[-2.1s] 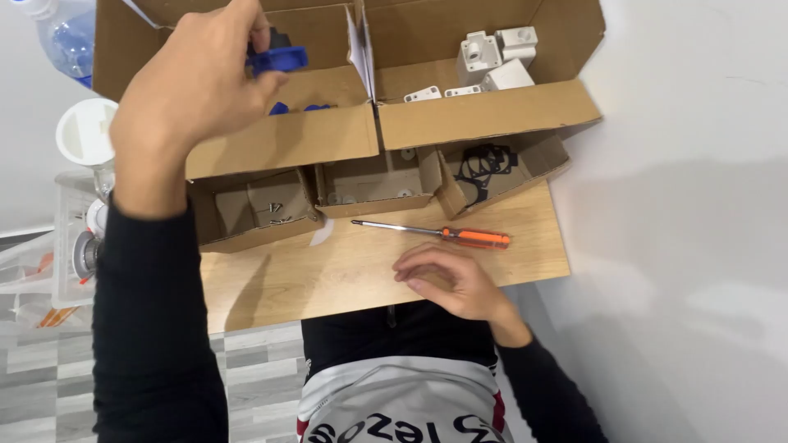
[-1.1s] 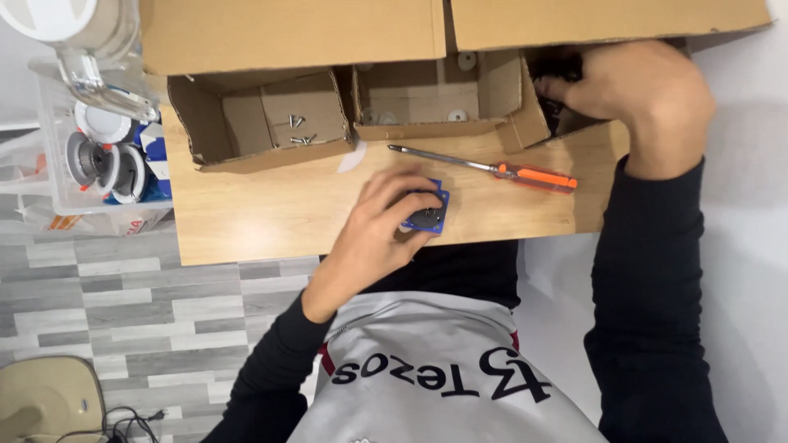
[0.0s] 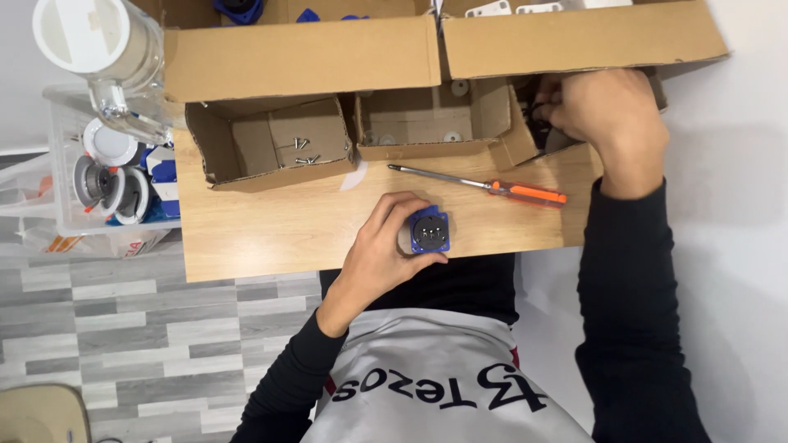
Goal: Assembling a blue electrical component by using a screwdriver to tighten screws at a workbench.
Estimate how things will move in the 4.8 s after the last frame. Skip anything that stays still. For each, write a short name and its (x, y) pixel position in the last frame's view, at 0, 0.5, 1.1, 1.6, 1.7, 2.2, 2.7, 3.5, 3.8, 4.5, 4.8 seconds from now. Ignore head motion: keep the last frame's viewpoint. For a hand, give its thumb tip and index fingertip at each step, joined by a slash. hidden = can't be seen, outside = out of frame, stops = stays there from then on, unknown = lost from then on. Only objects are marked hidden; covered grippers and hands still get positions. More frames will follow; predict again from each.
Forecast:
black square gasket: hidden (560, 110) (455, 227) (429, 229) stops
left hand: (449, 262)/(427, 206) (446, 263)/(425, 206) (418, 253)/(419, 233) (416, 240)/(418, 247) (414, 236)/(415, 243) (415, 237)/(419, 240) (415, 236)/(419, 238) (416, 232)/(421, 235) (413, 236)/(422, 238) (432, 251)/(424, 216) (431, 243)/(422, 203)
right hand: (549, 114)/(549, 105) (597, 104)/(584, 94) (470, 210)/(484, 202) (449, 230)/(450, 220) (444, 241)/(446, 229) (442, 235)/(443, 236) (443, 234)/(443, 234) (442, 235)/(439, 234) (445, 235)/(441, 239) (449, 239)/(443, 242) (446, 242)/(443, 244)

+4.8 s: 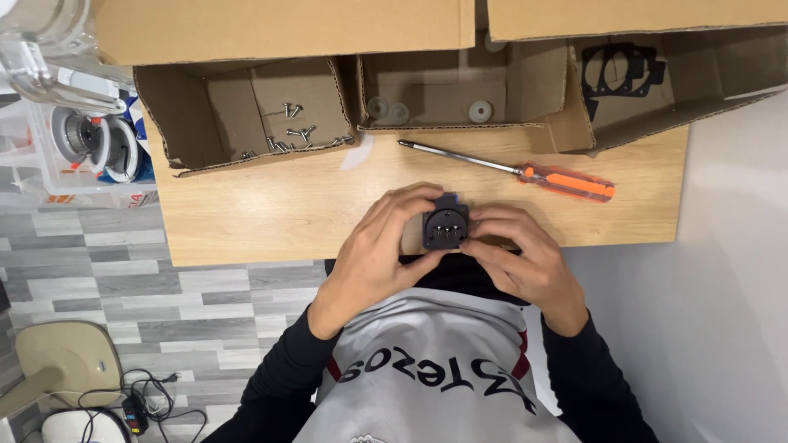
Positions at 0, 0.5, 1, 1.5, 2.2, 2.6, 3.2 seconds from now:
left hand: (446, 245)/(439, 201) (446, 244)/(434, 198) (446, 245)/(433, 200) (447, 246)/(432, 201) (442, 250)/(427, 203) (444, 246)/(432, 209) (427, 225)/(438, 217)
right hand: (464, 243)/(460, 248) (463, 244)/(458, 248) (463, 244)/(458, 250) (480, 237)/(480, 213) (457, 212)/(456, 211) (461, 211)/(458, 212) (464, 216)/(461, 214)

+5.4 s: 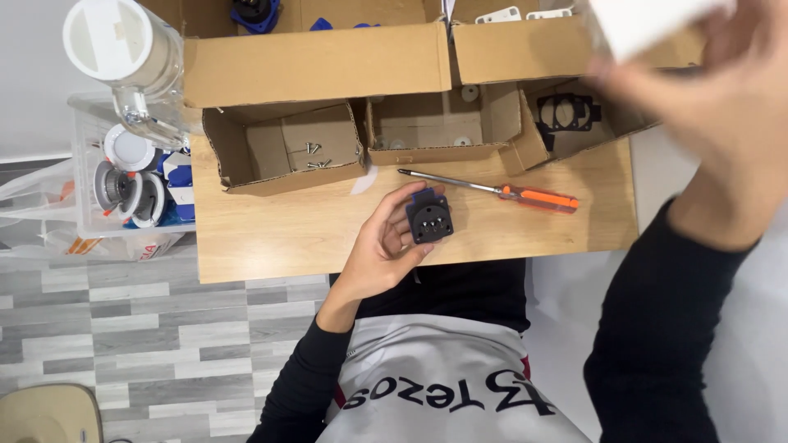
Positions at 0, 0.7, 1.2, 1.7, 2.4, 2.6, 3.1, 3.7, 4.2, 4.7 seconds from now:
blue socket with black terminal core: (428, 218) (379, 243) (444, 239) (448, 231) (445, 232) (444, 232) (443, 232) (440, 237) (442, 239) (439, 251)
white plastic housing: hidden (454, 233) (454, 234) (456, 231) (448, 228) (448, 229) (443, 230) (437, 238) (441, 243) (436, 257)
left hand: (434, 246)/(425, 186) (394, 273)/(368, 203) (453, 264)/(451, 211) (457, 257)/(457, 207) (459, 268)/(457, 207) (458, 252)/(456, 207) (455, 250)/(451, 212) (449, 252)/(446, 214) (454, 265)/(448, 217) (439, 264)/(450, 224)

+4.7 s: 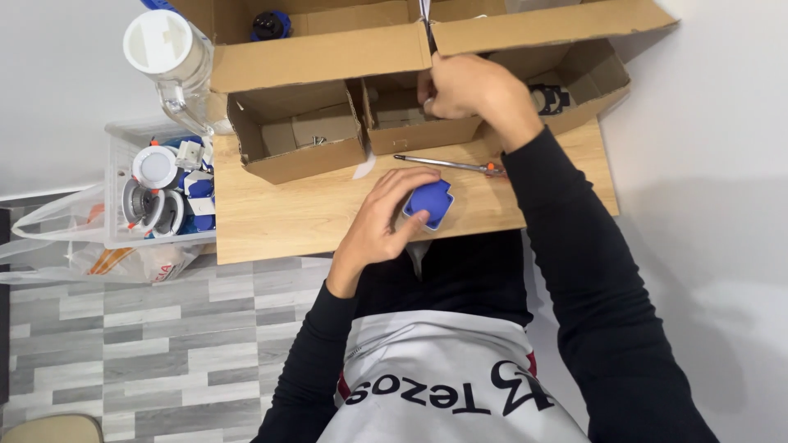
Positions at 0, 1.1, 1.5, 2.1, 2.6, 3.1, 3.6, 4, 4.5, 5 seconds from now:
blue socket with black terminal core: (428, 203) (423, 198) (424, 203) (426, 205) (428, 211) (429, 216) (428, 218) (426, 218) (419, 217) (428, 221)
small white round plug: hidden (469, 200) (459, 211) (457, 208) (459, 214) (459, 219) (461, 219) (459, 218) (451, 219) (460, 223)
left hand: (429, 212)/(437, 181) (422, 222)/(419, 177) (427, 226)/(414, 179) (431, 226)/(416, 182) (431, 230)/(415, 184) (432, 233)/(415, 189) (432, 235)/(414, 191) (432, 235)/(412, 190) (430, 236)/(408, 189) (439, 244)/(416, 194)
right hand: (438, 105)/(428, 107) (467, 213)/(468, 192) (462, 218)/(463, 201) (463, 217)/(462, 198) (462, 217)/(461, 199) (460, 214)/(459, 204) (473, 202)/(466, 230) (457, 226)/(461, 212) (452, 227)/(457, 222) (456, 235)/(464, 221)

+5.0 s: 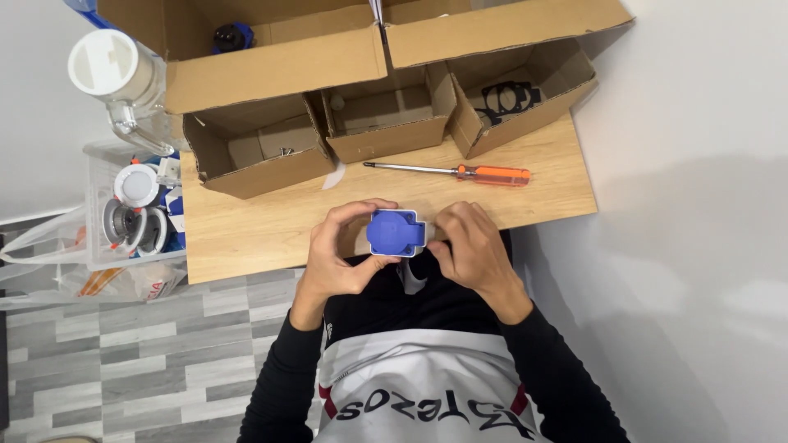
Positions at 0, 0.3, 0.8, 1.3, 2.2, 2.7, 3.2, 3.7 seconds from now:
blue socket with black terminal core: (394, 233) (404, 236) (404, 210) (404, 209) (395, 208) stops
white plastic housing: (398, 233) (406, 236) (406, 220) (404, 218) (396, 212) stops
orange-handled screwdriver: (456, 171) (456, 171) (457, 170) (458, 167) (501, 144) (397, 109) (315, 122) (306, 122)
left hand: (408, 256)/(379, 206) (416, 256)/(387, 208) (414, 237)/(388, 190) (411, 239)/(388, 192) (516, 345)/(533, 340) (494, 353)/(507, 340) (492, 337)/(506, 338) (488, 335)/(505, 334)
right hand: (426, 245)/(436, 228) (442, 232)/(442, 234) (489, 189)/(507, 165) (488, 192)/(493, 170) (553, 138)/(586, 110) (466, 109)/(424, 79) (319, 118)/(303, 103) (301, 118)/(299, 106)

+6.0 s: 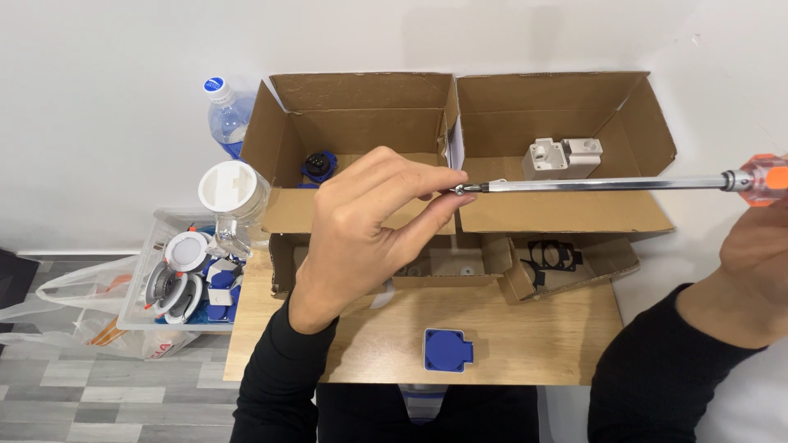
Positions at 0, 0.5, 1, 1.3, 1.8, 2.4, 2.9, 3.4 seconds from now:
blue socket with black terminal core: (447, 349) (447, 349) (447, 349) (447, 349) (457, 341) (467, 324) stops
white plastic housing: (445, 349) (445, 349) (445, 349) (445, 349) (452, 345) (461, 327) stops
orange-handled screwdriver: hidden hidden (653, 206) (616, 269) (585, 279) (544, 267) (535, 271) (525, 255)
small silver screw: (457, 190) (457, 183) (454, 212) (491, 303) (494, 310) (482, 300) stops
left hand: (472, 193)/(463, 184) (458, 183)/(458, 167) (465, 229)/(448, 202) (441, 380)/(460, 328) (446, 371)/(471, 325) (474, 359)/(488, 296) (473, 354)/(486, 295) (472, 355)/(480, 304)

